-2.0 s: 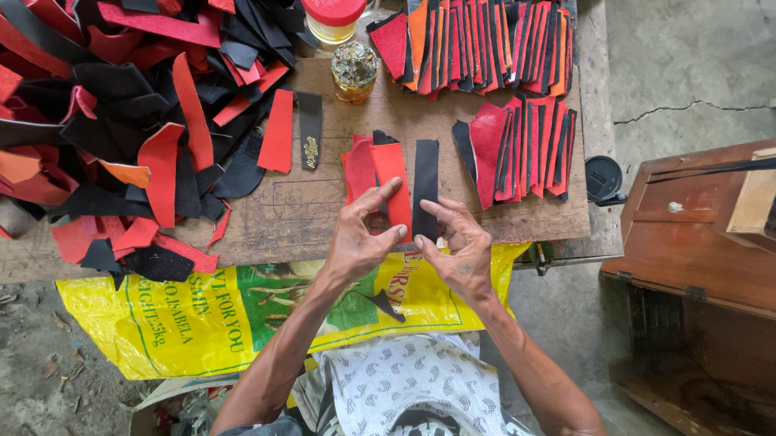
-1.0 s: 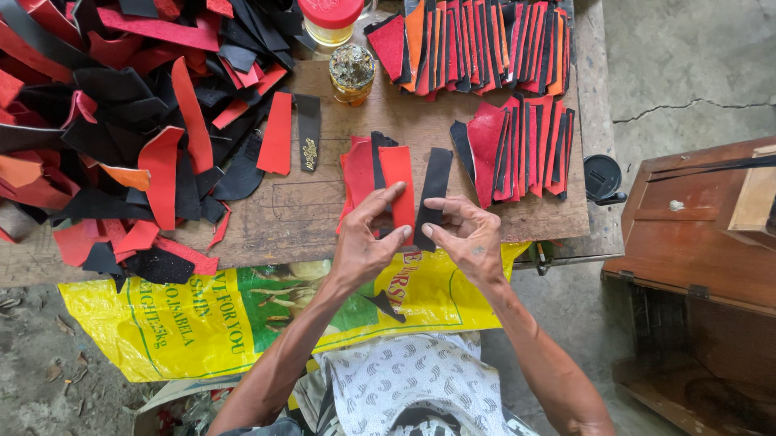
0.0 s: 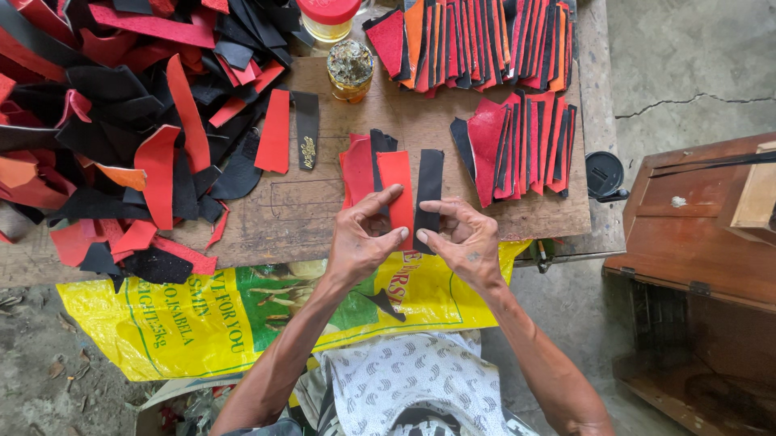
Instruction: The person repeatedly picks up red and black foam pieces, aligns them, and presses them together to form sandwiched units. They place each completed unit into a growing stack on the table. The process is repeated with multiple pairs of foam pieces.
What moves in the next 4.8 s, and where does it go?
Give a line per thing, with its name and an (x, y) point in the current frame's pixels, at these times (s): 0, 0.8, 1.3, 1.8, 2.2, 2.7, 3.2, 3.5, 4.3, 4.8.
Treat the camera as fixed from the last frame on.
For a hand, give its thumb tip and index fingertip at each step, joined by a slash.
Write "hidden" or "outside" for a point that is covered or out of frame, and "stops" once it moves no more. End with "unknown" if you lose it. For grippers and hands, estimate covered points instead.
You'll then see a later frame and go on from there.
red rectangular foam strip: (396, 200) (396, 211) (396, 214) (395, 214) (402, 220) (396, 223) (396, 224) (400, 225) (395, 238) (395, 234)
black rectangular foam strip: (429, 200) (426, 212) (423, 216) (423, 218) (426, 225) (421, 228) (419, 230) (423, 232) (418, 240) (413, 246)
left hand: (405, 232)/(399, 185) (407, 230)/(403, 192) (405, 234)/(404, 196) (406, 233)/(403, 197) (409, 238)/(413, 194) (405, 233)/(408, 196) stops

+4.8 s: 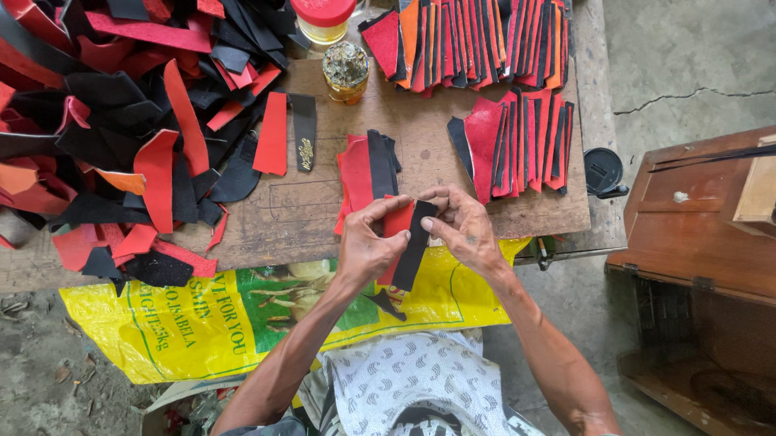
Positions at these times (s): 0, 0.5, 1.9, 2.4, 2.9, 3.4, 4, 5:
red rectangular foam strip: (395, 235) (392, 247) (401, 251) (404, 249) (403, 252) (402, 255) (396, 246) (396, 223)
black rectangular foam strip: (413, 246) (414, 250) (423, 254) (426, 251) (425, 255) (424, 258) (420, 247) (423, 218)
left hand: (407, 234)/(407, 199) (401, 229)/(401, 203) (409, 216)/(405, 198) (410, 215)/(406, 200) (407, 213)/(405, 202) (411, 215)/(408, 204) (406, 206)/(391, 193) (408, 209)/(398, 191)
right hand: (426, 224)/(425, 199) (419, 227)/(420, 203) (427, 222)/(431, 204) (428, 219)/(429, 206) (427, 216)/(429, 204) (424, 218)/(427, 209) (425, 226)/(429, 200) (413, 223)/(411, 224)

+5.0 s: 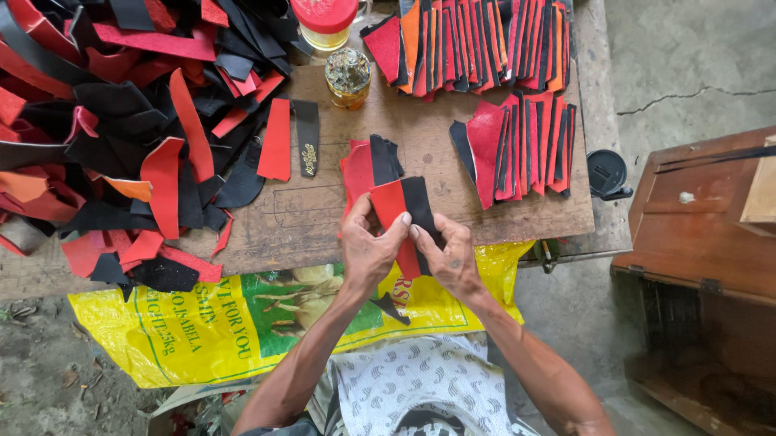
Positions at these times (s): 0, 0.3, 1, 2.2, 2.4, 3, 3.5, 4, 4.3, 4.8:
red rectangular foam strip: (395, 226) (394, 220) (357, 191) (360, 185) stops
black rectangular foam strip: (422, 222) (420, 218) (387, 195) (390, 176) stops
crimson tapered foam piece: (485, 148) (485, 148) (485, 148) (505, 134) (506, 131) (449, 74) (419, 164) (428, 231) (434, 231) (403, 208)
wide black foam piece with curved notch: (462, 145) (462, 145) (462, 145) (475, 137) (475, 134) (475, 114) (445, 224) (446, 223) (446, 236) (512, 197)
left hand: (407, 213)/(396, 195) (401, 205)/(392, 186) (369, 191)/(340, 144) (505, 174)/(501, 170) (506, 162)/(496, 164) (452, 86)/(457, 102) (418, 171)/(423, 192) (428, 217)/(437, 206) (431, 232)/(442, 215) (398, 208)/(400, 193)
right hand: (412, 227)/(410, 228) (409, 244)/(406, 246) (450, 245)/(447, 246) (534, 169)/(536, 149) (523, 168)/(534, 157) (506, 190)/(507, 167) (507, 188)/(510, 171) (446, 236)/(470, 187) (443, 239)/(444, 223) (538, 204)/(562, 199)

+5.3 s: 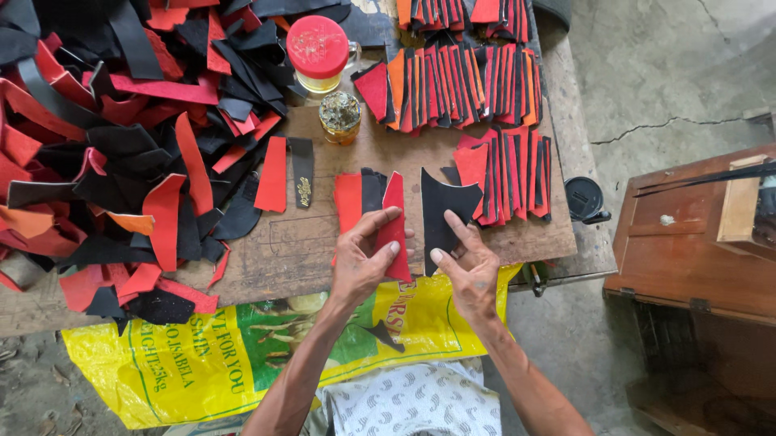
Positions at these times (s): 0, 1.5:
left hand: (398, 244)/(400, 209) (410, 265)/(409, 209)

